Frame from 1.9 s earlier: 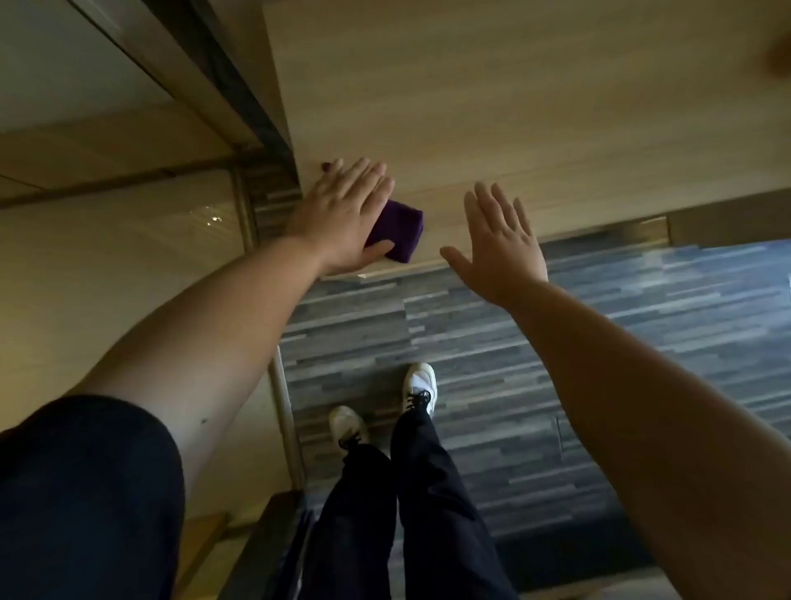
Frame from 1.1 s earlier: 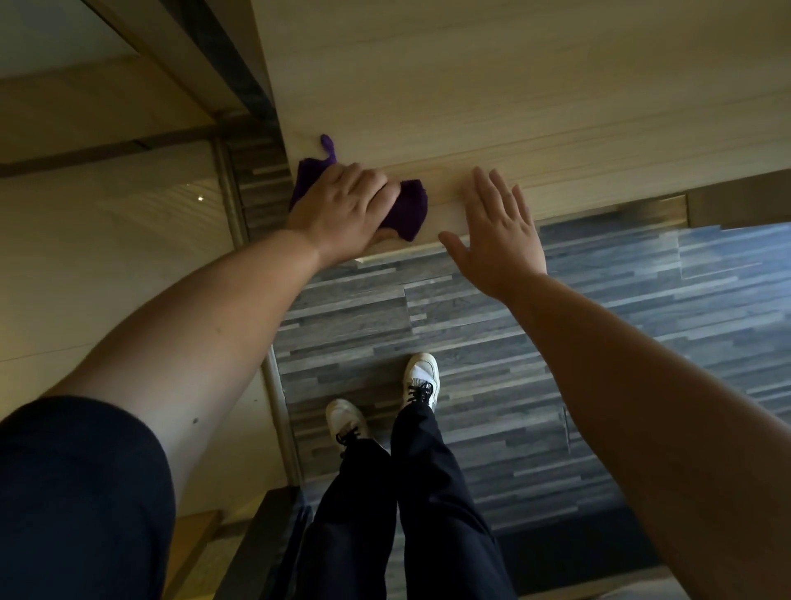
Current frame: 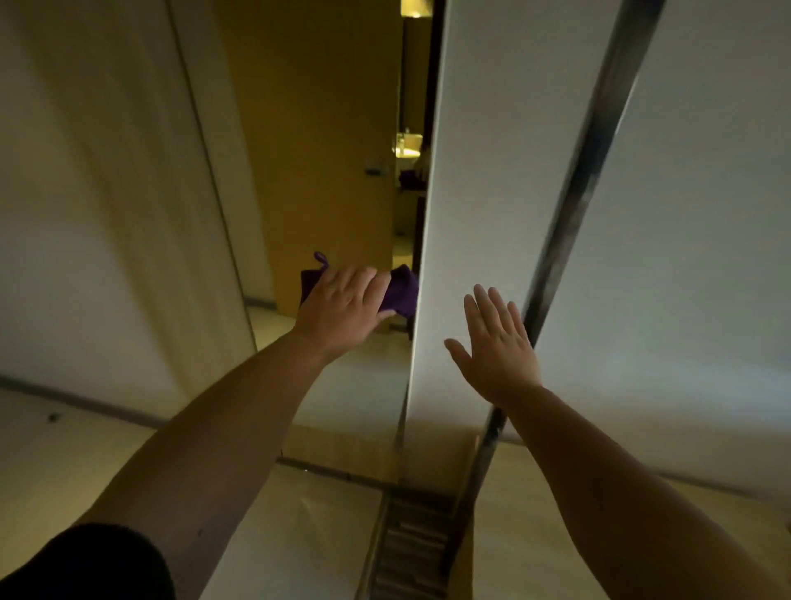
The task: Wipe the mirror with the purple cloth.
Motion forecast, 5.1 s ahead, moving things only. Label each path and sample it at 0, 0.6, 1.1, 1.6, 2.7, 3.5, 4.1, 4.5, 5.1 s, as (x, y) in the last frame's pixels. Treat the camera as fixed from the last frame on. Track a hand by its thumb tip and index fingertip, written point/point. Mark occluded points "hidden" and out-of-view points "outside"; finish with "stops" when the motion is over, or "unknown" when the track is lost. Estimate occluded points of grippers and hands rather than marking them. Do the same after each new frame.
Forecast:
purple cloth: (361, 291) (261, 149) (227, 42) outside outside outside outside outside outside
left hand: (390, 307)/(375, 273) (299, 164)/(274, 125) (262, 56)/(236, 19) (221, 7)/outside outside (237, 3)/outside outside outside outside
right hand: (447, 335)/(470, 291) (364, 161)/(384, 114) (320, 61)/(334, 18) outside outside outside outside outside outside

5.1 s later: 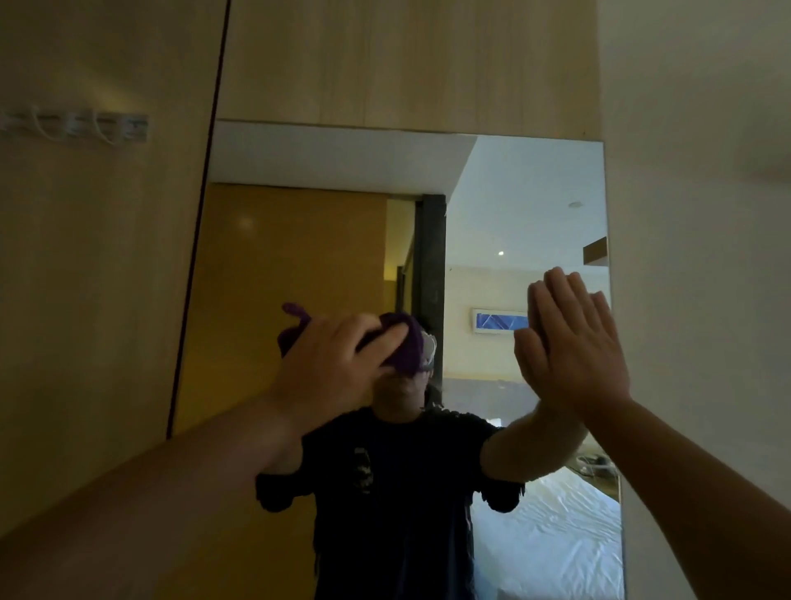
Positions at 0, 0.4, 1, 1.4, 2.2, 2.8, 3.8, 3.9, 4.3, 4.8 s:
purple cloth: (353, 345) (429, 124) (435, 390) (437, 394) (530, 198) (535, 456) (198, 468) (189, 437) (231, 352) outside
left hand: (387, 357)/(394, 318) (472, 123)/(468, 81) (480, 421)/(483, 369) (475, 401)/(480, 366) (576, 213)/(577, 172) (582, 495)/(593, 446) (245, 479)/(247, 438) (237, 444)/(239, 405) (277, 374)/(279, 324) outside
right hand: (527, 325)/(539, 284) (530, 326)/(540, 283) (551, 318)/(546, 283) (615, 296)/(615, 264) (620, 317)/(634, 281) (628, 321)/(634, 287) (365, 491)/(386, 437) stops

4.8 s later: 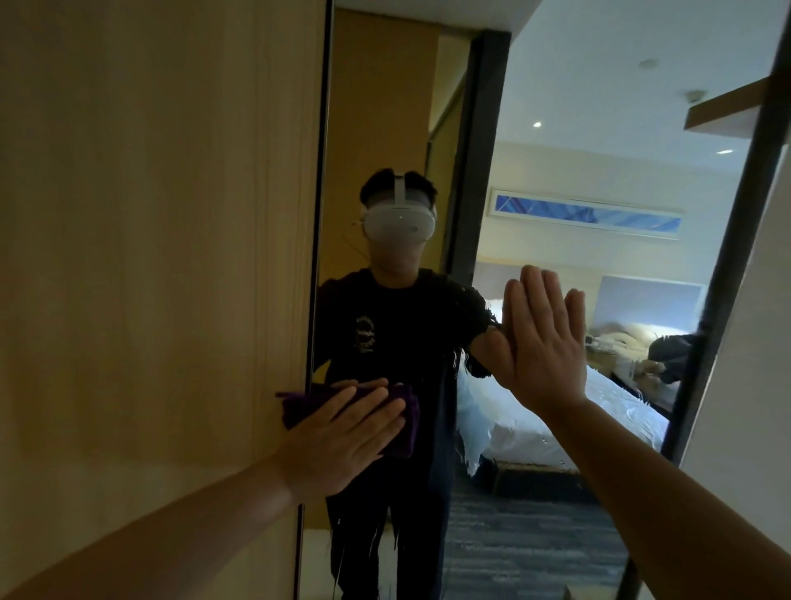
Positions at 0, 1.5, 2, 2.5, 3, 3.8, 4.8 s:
purple cloth: (350, 422) (433, 426) (461, 383) (582, 191) (517, 420) (649, 201) (681, 252)
left hand: (381, 446)/(398, 410) (463, 457)/(486, 417) (484, 389)/(509, 368) (624, 203)/(627, 156) (540, 445)/(563, 408) (669, 220)/(707, 180) (703, 262)/(725, 232)
right hand: (495, 327)/(519, 279) (576, 324)/(600, 279) (649, 322)/(679, 282) (642, 326)/(665, 284) (645, 324)/(667, 283) (753, 336)/(756, 300) (732, 336)/(760, 297)

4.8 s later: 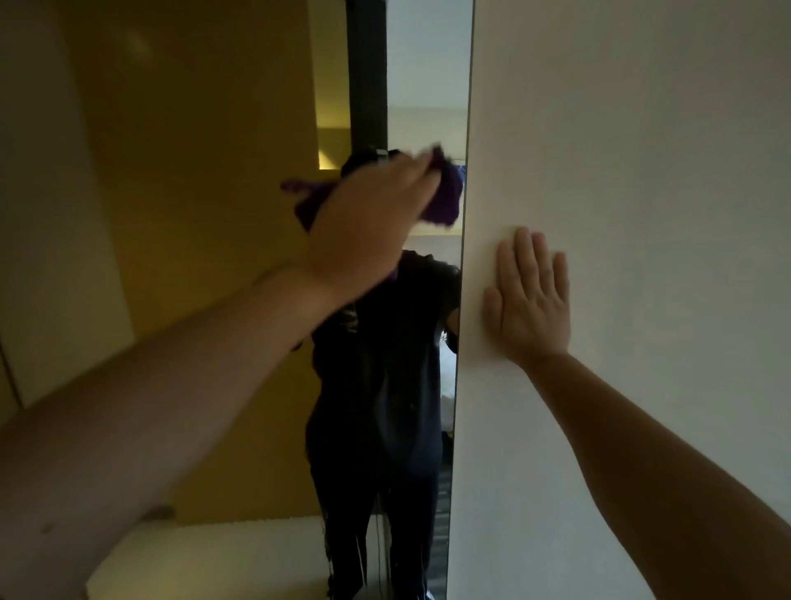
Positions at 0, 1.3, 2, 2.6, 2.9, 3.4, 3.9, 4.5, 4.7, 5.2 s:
purple cloth: (381, 198) (312, 476) (124, 464) (118, 526) outside (99, 507) (109, 432) outside (137, 576) (205, 400)
left hand: (405, 207)/(421, 170) (333, 482)/(365, 460) (155, 463)/(178, 436) (132, 521)/(151, 491) (153, 599)/(166, 577) (128, 514)/(126, 467) (142, 446)/(153, 409) outside/(184, 589) (168, 568)/(160, 561) (238, 418)/(233, 374)
right hand: (493, 283)/(512, 237) (478, 310)/(503, 266) (290, 448)/(298, 389) (270, 522)/(278, 477) (271, 548)/(294, 498) (288, 524)/(310, 476) (295, 522)/(312, 482) (321, 520)/(344, 473) (333, 522)/(358, 472) (339, 516)/(359, 470)

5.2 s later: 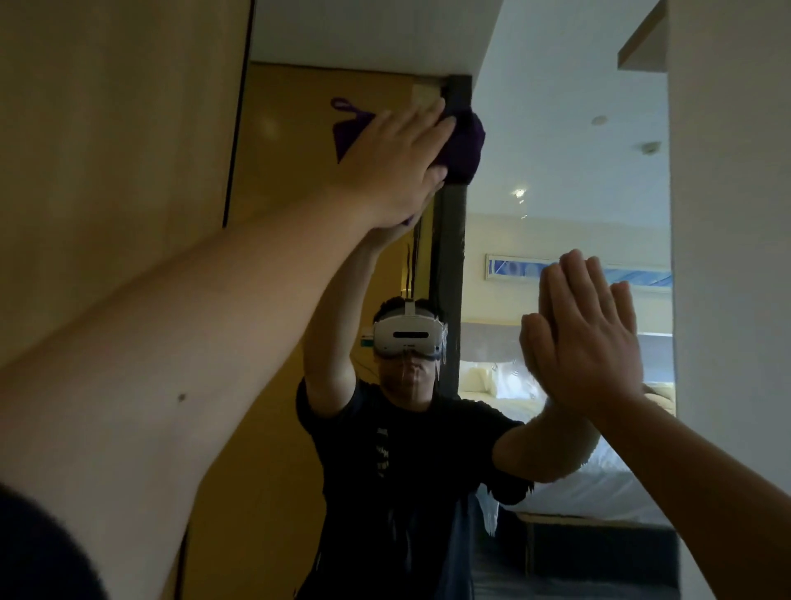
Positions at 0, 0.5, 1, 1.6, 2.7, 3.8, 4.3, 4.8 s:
purple cloth: (409, 151) (383, 411) (421, 290) (494, 299) (556, 140) (592, 512) (285, 486) (280, 401)
left hand: (441, 168)/(444, 122) (416, 447)/(423, 390) (437, 307)/(450, 265) (529, 327)/(535, 278) (597, 144)/(598, 102) (613, 537)/(638, 502) (308, 489)/(324, 453) (314, 422)/(319, 378)
right hand: (536, 312)/(557, 264) (543, 310)/(558, 263) (600, 325)/(622, 277) (601, 324)/(622, 276) (693, 336)/(717, 298) (699, 336)/(716, 301) (448, 545)/(462, 470) (413, 522)/(433, 460)

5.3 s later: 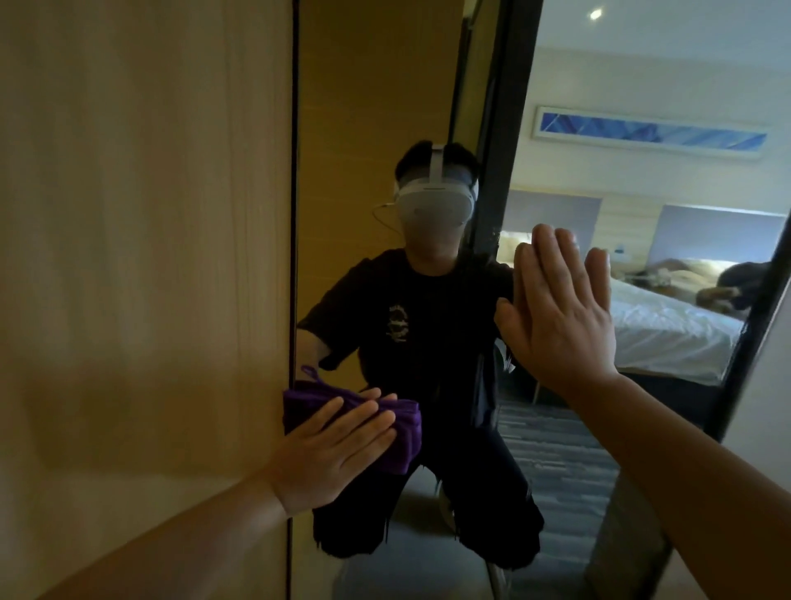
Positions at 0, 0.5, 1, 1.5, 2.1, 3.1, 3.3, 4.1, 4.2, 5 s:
purple cloth: (352, 429) (384, 342) (494, 112) (452, 425) (590, 159) (534, 427) (559, 378) (696, 315) (666, 399) (501, 458)
left hand: (368, 446)/(393, 420) (402, 345)/(424, 318) (534, 145)/(546, 81) (464, 442)/(499, 412) (610, 181)/(637, 125) (550, 444)/(580, 422) (572, 388)/(606, 355) (728, 344)/(759, 303) (684, 428)/(721, 395) (510, 469)/(543, 447)
right hand: (505, 296)/(532, 242) (613, 309)/(650, 240) (627, 310)/(661, 255) (629, 308)/(664, 254) (662, 325)/(701, 275) (759, 319)/(782, 268) outside outside outside (665, 432)/(684, 379)

